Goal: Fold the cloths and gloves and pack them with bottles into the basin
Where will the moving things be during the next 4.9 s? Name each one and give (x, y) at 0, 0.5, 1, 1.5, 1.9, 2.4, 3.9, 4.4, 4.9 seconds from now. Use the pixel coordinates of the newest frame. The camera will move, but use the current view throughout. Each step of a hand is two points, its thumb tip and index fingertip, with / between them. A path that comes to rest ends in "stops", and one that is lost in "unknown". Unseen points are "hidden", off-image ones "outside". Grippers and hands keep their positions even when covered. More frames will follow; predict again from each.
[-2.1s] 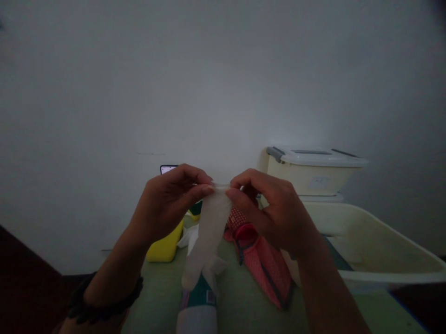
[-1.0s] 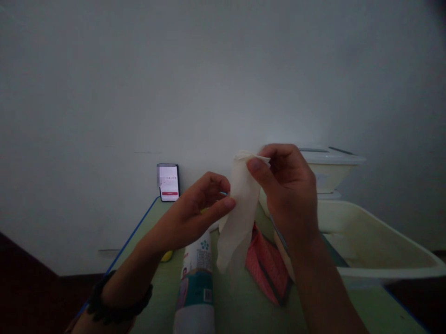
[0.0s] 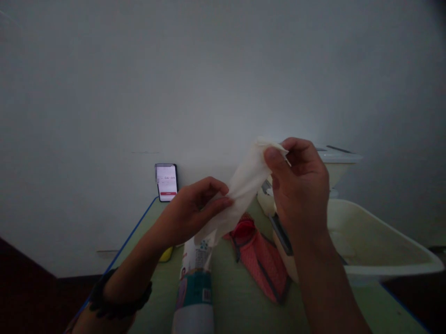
white latex glove: (238, 195) (238, 200) (241, 210) (235, 218) (232, 219) (216, 216) (238, 203) (239, 208) (246, 208)
left hand: (233, 203)/(226, 202) (230, 207)/(221, 191) (228, 205)/(232, 190) (223, 194)/(215, 178) (219, 190)/(214, 183) (211, 184)/(207, 179) (237, 211)/(228, 212) (232, 205)/(225, 207) (231, 228)/(219, 234)
right hand: (266, 150)/(279, 152) (276, 148)/(291, 152) (233, 175)/(245, 162) (228, 185)/(234, 175) (225, 184)/(235, 183) (230, 185)/(236, 188) (264, 153)/(270, 149) (281, 146)/(289, 144) (288, 142)/(292, 144)

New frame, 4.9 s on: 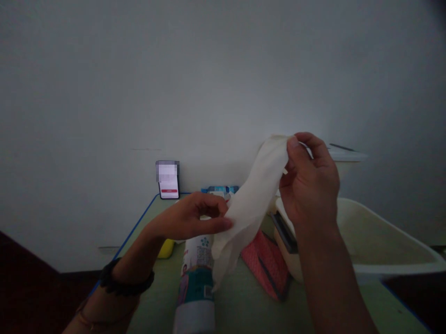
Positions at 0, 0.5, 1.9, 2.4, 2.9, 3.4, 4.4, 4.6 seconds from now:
white latex glove: (247, 206) (247, 199) (235, 212) (236, 206) (215, 181) (199, 186) (208, 205) (201, 199)
left hand: (231, 225)/(220, 231) (229, 218)/(226, 225) (235, 226)/(244, 201) (242, 226)/(238, 224) (215, 196)/(221, 203) (203, 172)/(211, 172) (212, 181)/(212, 173) (208, 180)/(202, 173)
right hand: (291, 139)/(295, 141) (293, 138)/(297, 141) (248, 157)/(254, 153) (254, 157)/(262, 148) (246, 168)/(254, 154) (217, 224)/(216, 209) (226, 179)/(228, 189) (228, 180)/(223, 191)

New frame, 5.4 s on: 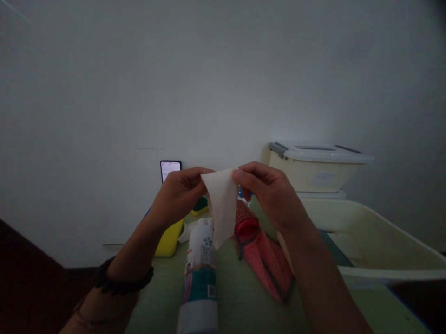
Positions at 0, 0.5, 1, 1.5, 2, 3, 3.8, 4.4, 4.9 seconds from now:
white latex glove: (222, 201) (223, 200) (222, 200) (216, 195) (217, 195) (224, 194) (221, 197) (214, 185) (214, 202)
left hand: (217, 183)/(221, 183) (216, 178)/(217, 175) (214, 176)/(213, 174) (212, 171)/(213, 172) (211, 172)/(215, 177) (209, 175)/(201, 173) (220, 181)/(211, 175) (212, 170)/(195, 155) (217, 177)/(213, 165)
right hand: (233, 173)/(233, 182) (225, 183)/(229, 184) (227, 185)/(233, 185) (223, 188)/(228, 181) (224, 184)/(227, 180) (231, 175)/(236, 171) (235, 171)/(241, 162) (218, 192)/(223, 186) (215, 205)/(223, 199)

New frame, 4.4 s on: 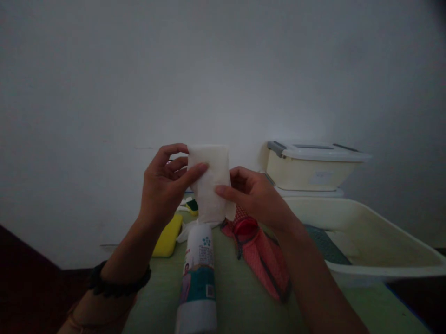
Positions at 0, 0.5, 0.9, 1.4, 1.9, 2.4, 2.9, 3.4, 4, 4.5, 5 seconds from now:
white latex glove: (211, 184) (211, 201) (205, 200) (196, 197) (193, 201) (197, 205) (207, 204) (205, 209) (223, 201) (214, 196) (219, 194)
left hand: (208, 168)/(191, 154) (214, 176)/(210, 163) (211, 172)/(208, 165) (200, 166)/(197, 164) (204, 173)/(200, 168) (209, 174)/(203, 173) (213, 173)/(205, 173) (210, 165)/(200, 169) (220, 190)/(215, 178) (214, 173)/(215, 175) (213, 167)/(216, 175)
right hand: (215, 191)/(220, 185) (212, 204)/(220, 198) (220, 219)/(233, 231) (212, 195)/(215, 198) (206, 208)/(209, 206) (209, 207)/(215, 205) (221, 205)/(224, 205) (214, 208)/(219, 200) (220, 189)/(216, 190) (224, 190)/(219, 189) (228, 188)/(222, 183)

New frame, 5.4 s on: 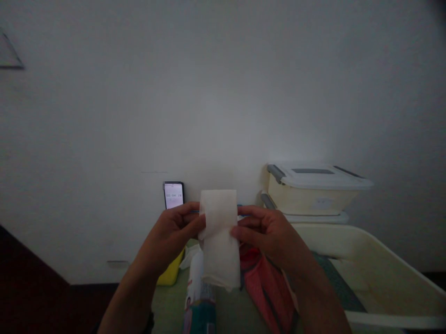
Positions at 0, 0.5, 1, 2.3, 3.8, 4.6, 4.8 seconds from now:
white latex glove: (220, 238) (221, 232) (220, 231) (215, 240) (211, 225) stops
left hand: (215, 218)/(215, 213) (212, 214)/(206, 217) (217, 216)/(211, 213) (213, 229)/(213, 213) (210, 204)/(213, 205) (217, 210)/(219, 209) (217, 210)/(217, 211)
right hand: (230, 232)/(223, 217) (229, 226)/(223, 216) (229, 225)/(223, 215) (234, 231)/(226, 221) (225, 223)/(221, 226) (224, 223)/(219, 219) (228, 222)/(220, 231)

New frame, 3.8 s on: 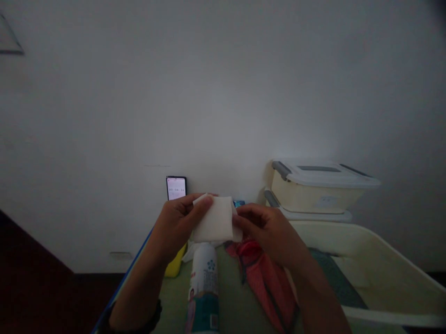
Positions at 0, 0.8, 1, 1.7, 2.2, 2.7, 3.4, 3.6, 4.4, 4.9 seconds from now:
white latex glove: (216, 219) (217, 223) (217, 222) (220, 220) (221, 218) (223, 223) (223, 225) (223, 222) (292, 222) (344, 253)
left hand: (216, 198)/(219, 200) (223, 204)/(224, 204) (223, 204)/(222, 206) (226, 227)/(225, 227) (228, 246)/(227, 244) (216, 214)/(216, 201) (220, 221)/(220, 211) (227, 236)/(226, 212) (300, 230)/(285, 204) (324, 303)/(323, 289)
right hand: (231, 217)/(226, 220) (229, 217)/(224, 214) (234, 217)/(225, 226) (228, 219)/(228, 215) (230, 213)/(226, 212) (232, 217)/(228, 214) (232, 218)/(229, 214) (232, 216)/(229, 213) (301, 220)/(290, 205) (347, 245)/(333, 236)

